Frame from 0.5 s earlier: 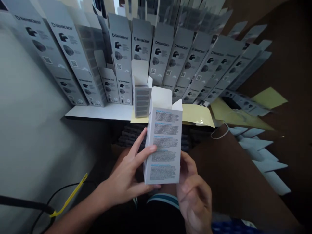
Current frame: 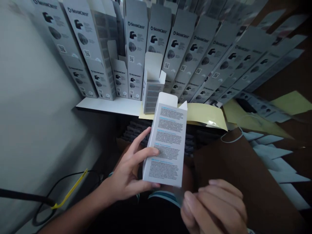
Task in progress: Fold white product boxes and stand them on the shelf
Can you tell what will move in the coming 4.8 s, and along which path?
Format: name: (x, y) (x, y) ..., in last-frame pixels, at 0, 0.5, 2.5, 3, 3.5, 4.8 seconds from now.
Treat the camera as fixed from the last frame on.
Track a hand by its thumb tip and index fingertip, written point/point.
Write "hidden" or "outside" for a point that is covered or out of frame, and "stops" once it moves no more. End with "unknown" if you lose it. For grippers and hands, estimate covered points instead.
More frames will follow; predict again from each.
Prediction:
white product box: (166, 144) (168, 143) hidden hidden hidden (230, 166)
white product box: (153, 95) (153, 95) (153, 95) (165, 115) (176, 176) (174, 182)
left hand: (157, 186)/(157, 152) (160, 185)/(160, 150) (150, 107)/(134, 89) (161, 128)/(152, 103) (166, 194)/(172, 156) (166, 200)/(169, 162)

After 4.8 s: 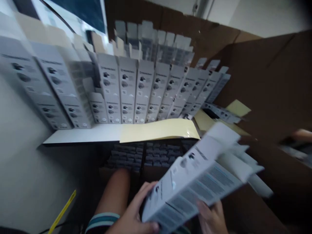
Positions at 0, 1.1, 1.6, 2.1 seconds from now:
white product box: (205, 174) (207, 174) (189, 171) (173, 167)
white product box: (163, 207) (165, 206) (147, 195) (139, 183)
left hand: outside/(156, 185) (158, 227)/(157, 183) (159, 223)/(158, 179) (143, 197)/(143, 162)

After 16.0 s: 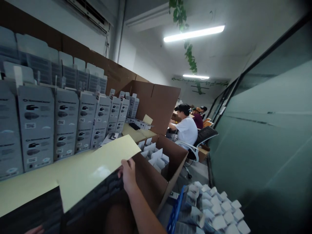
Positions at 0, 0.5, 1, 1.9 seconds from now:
yellow sticker backing sheet: (100, 170) (111, 217) outside hidden
right hand: (121, 159)/(121, 158) (133, 225)/(128, 208) outside unknown

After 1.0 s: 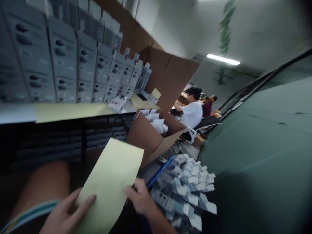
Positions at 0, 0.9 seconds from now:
yellow sticker backing sheet: (108, 185) outside
right hand: (124, 188)/(121, 191) outside

